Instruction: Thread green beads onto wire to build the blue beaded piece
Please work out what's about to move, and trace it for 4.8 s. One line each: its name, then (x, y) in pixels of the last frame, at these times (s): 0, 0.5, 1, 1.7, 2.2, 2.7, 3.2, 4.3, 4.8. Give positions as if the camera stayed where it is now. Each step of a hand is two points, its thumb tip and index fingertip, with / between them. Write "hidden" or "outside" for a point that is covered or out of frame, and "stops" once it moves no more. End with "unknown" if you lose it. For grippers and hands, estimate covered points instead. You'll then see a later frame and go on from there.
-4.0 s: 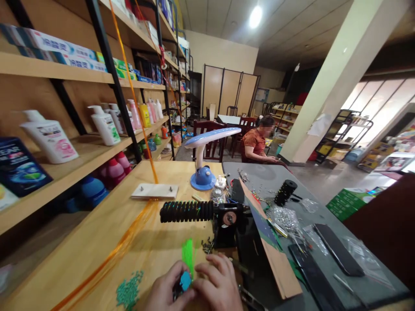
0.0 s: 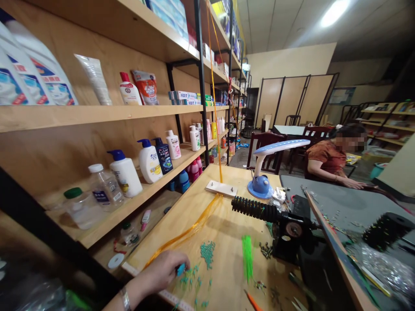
blue beaded piece: (181, 270) (175, 274) (173, 257) (162, 265) (152, 276) (150, 279) (151, 304) (235, 263) (240, 260)
left hand: (174, 271)/(189, 274) (167, 278)/(182, 276) (166, 263)/(174, 261) (152, 269)/(163, 268) (157, 275)/(159, 274) (157, 274)/(157, 281) (170, 301)/outside (239, 265)/(238, 272) (242, 268)/(241, 272)

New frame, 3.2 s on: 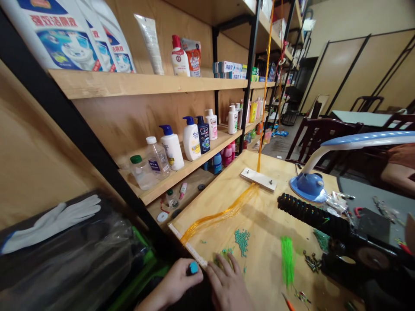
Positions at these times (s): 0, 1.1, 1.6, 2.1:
blue beaded piece: (193, 269) (273, 262) (278, 261) (278, 258)
left hand: (209, 273)/(197, 280) (279, 268)/(277, 274) (280, 269)/(279, 273) (298, 274)/(283, 274)

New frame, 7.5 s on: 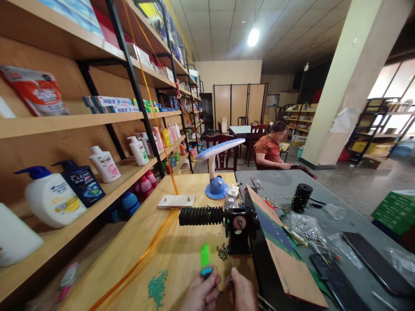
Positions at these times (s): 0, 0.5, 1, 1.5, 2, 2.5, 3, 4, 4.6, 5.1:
blue beaded piece: (206, 271) (205, 277) (145, 294) outside outside outside (174, 291) (179, 286) (182, 286) (183, 277)
left hand: (215, 268)/(215, 278) (215, 275)/(215, 287) (162, 289)/(161, 299) outside outside (175, 310)/outside (187, 286)/(188, 296) (194, 284)/(186, 298) (199, 287)/(195, 300) (194, 278)/(194, 286)
right hand: (231, 271)/(224, 286) (247, 277)/(248, 270) outside outside outside (192, 300)/(193, 301) (191, 283)/(192, 272) unknown

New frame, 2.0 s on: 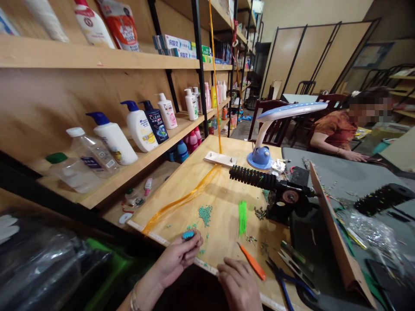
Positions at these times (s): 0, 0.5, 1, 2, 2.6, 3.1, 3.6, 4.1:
blue beaded piece: (188, 235) (212, 236) (220, 224) (226, 222) (228, 223) (228, 218) (226, 215) (227, 214)
left hand: (201, 236)/(198, 243) (225, 236)/(224, 243) (232, 225)/(230, 232) (240, 227)/(230, 232) (243, 231)/(238, 237) (239, 223)/(234, 227) stops
right hand: (223, 275)/(218, 275) (234, 236)/(232, 236) (235, 225)/(231, 217) unknown

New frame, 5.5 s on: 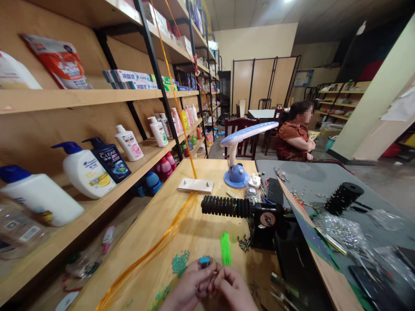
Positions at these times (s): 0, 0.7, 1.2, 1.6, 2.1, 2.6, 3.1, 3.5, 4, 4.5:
left hand: (218, 264)/(213, 274) (218, 264)/(213, 273) (217, 264)/(213, 272) (217, 265)/(212, 274) (217, 264)/(212, 274) (217, 264)/(212, 275) (218, 264)/(213, 274) (219, 263)/(214, 274) (219, 263)/(216, 271) (213, 256)/(212, 260)
right hand: (211, 279)/(217, 286) (212, 280)/(216, 287) (213, 280)/(217, 287) (213, 278)/(216, 285) (213, 278)/(216, 286) (214, 278)/(216, 285) (214, 278)/(217, 284) (213, 278)/(217, 286) (217, 271)/(217, 282) (207, 268)/(212, 276)

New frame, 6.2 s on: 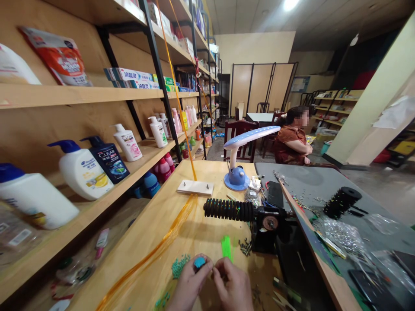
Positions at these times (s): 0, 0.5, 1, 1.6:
right hand: (213, 268)/(212, 276) (215, 269)/(213, 266) (216, 268)/(216, 273) (220, 269)/(215, 269)

